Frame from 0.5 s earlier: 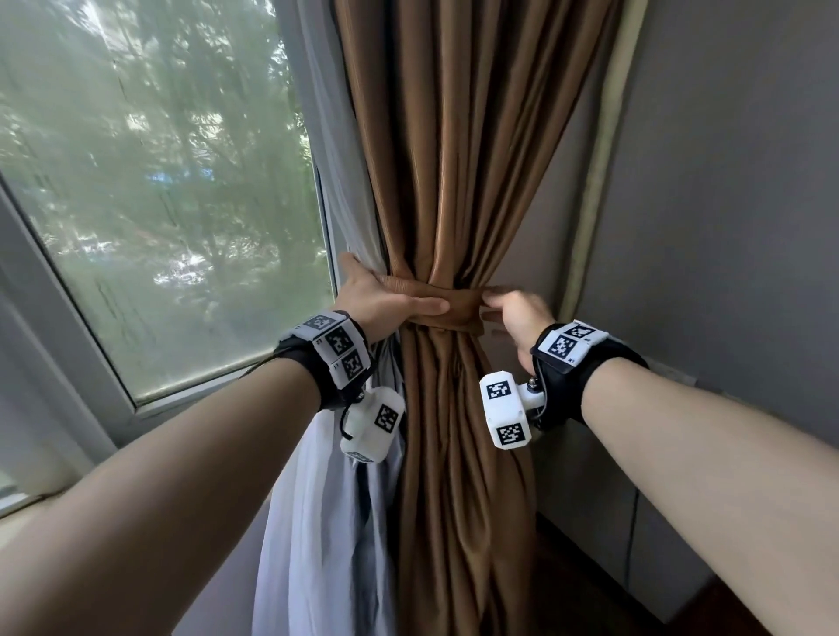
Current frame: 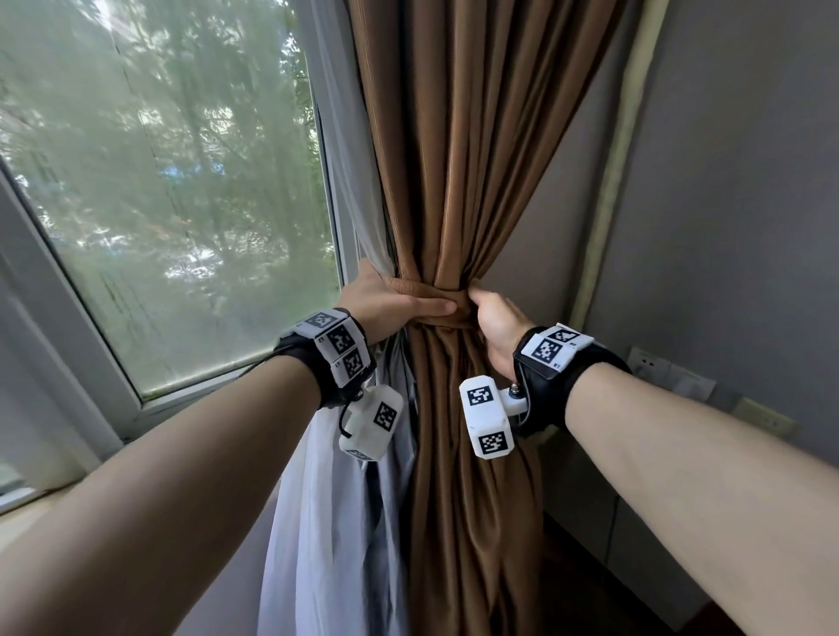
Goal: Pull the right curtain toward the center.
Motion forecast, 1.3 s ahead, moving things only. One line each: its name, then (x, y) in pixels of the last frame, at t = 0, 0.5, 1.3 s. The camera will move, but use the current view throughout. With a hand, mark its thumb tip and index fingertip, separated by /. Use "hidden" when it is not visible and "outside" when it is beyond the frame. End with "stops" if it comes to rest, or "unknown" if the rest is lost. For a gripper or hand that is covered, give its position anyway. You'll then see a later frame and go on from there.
tied bundle of brown and white sheer curtains: (430, 304) (442, 305) (512, 286)
left hand: (452, 301)/(401, 266) (442, 316)/(412, 291) (515, 290)/(482, 284)
right hand: (462, 283)/(460, 292) (419, 304)/(454, 279) (500, 289)/(519, 286)

